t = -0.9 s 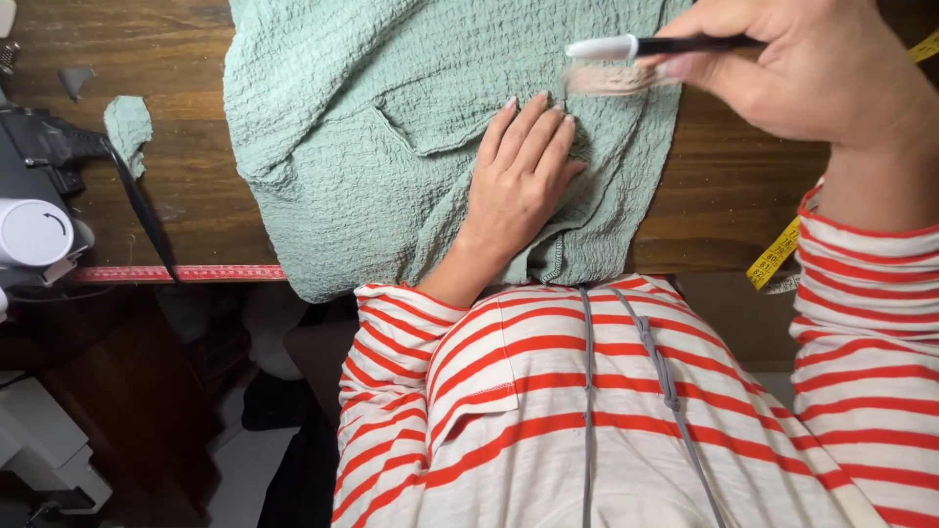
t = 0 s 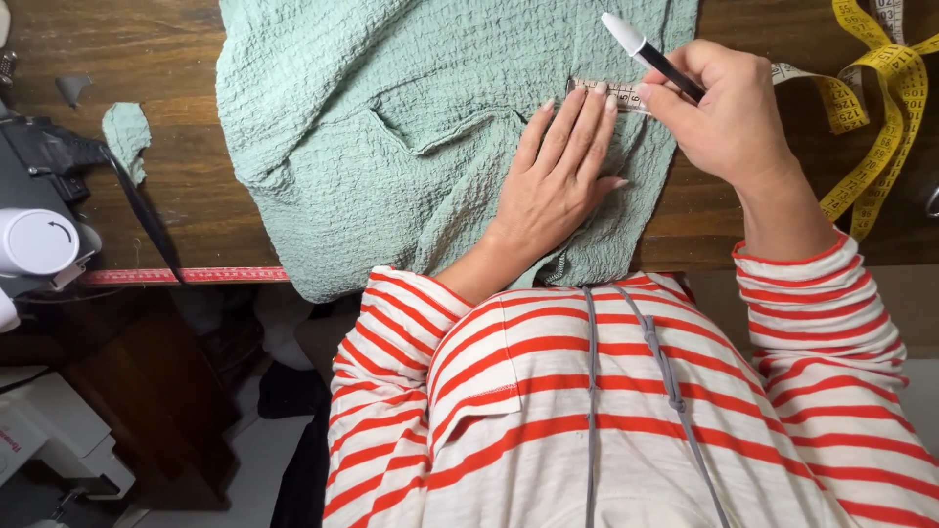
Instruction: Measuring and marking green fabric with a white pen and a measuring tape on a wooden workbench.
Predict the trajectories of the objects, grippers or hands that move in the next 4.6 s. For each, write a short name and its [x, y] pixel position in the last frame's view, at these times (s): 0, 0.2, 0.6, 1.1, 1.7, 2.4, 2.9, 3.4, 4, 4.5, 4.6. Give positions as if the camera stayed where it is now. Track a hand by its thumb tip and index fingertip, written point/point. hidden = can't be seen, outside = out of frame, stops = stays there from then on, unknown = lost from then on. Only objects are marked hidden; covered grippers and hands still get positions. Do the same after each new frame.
black pen with white cap: [654, 57] [655, 58] [655, 72] [726, 30] [772, 29] [792, 84] [762, 102] [774, 105] [660, 154] [651, 149] [649, 148]
yellow and white measuring tape: [839, 100] [840, 101] [840, 98] [839, 97] [839, 96] [840, 116] [840, 123] [833, 128] [837, 134] stops
left hand: [632, 172]/[611, 105] [634, 179]/[616, 100] [631, 177]/[622, 101] [633, 177]/[635, 102] [632, 182]/[637, 100] [630, 186]/[628, 97] [634, 182]/[622, 99] [628, 184]/[624, 98] [595, 156]/[580, 101] unknown
right hand: [644, 88]/[652, 86] [641, 87]/[654, 88] [650, 89]/[671, 78] outside/[660, 45] [662, 0]/[675, 54] [689, 24]/[690, 74] [650, 56]/[669, 102] [644, 62]/[664, 107] [643, 117]/[674, 66] unknown

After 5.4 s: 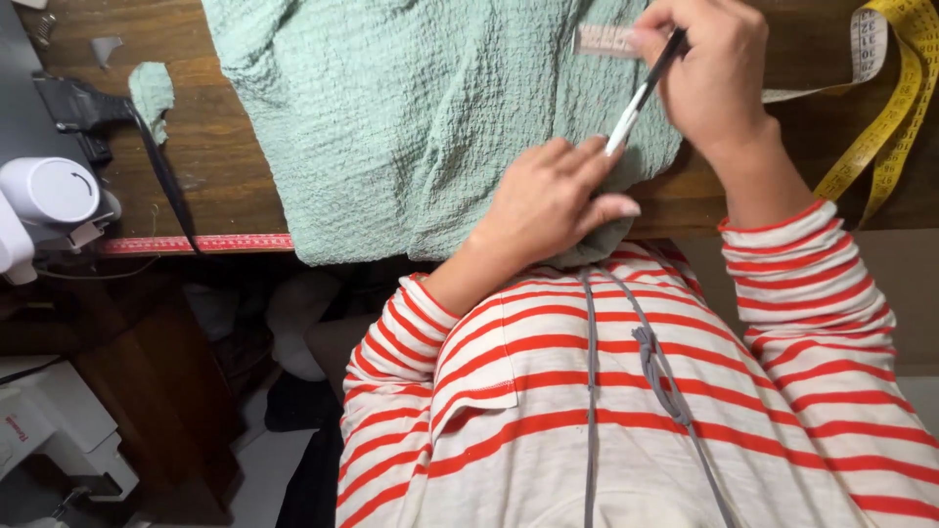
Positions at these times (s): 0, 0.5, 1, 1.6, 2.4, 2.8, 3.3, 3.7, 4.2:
black pen with white cap: [644, 91] [602, 109] [625, 112] [730, 89] [763, 9] [743, 27] [739, 47] [747, 60] [751, 48]
yellow and white measuring tape: [863, 66] [858, 56] [858, 57] [856, 47] [849, 53] [847, 62] [847, 60] [841, 70] [837, 64]
left hand: [637, 212]/[615, 150] [569, 104]/[520, 23] [589, 111]/[593, 60] [569, 120]/[606, 65] [566, 117]/[607, 64] [567, 117]/[604, 63] [623, 143]/[602, 64] [617, 154]/[601, 65] [614, 155]/[608, 70]
right hand: [632, 32]/[644, 32] [603, 44]/[618, 53] [619, 45]/[630, 42] [699, 2]/outside outside/[653, 28] outside/[646, 29] [637, 20]/[653, 65] [640, 28]/[654, 71] [669, 15]/[678, 54]

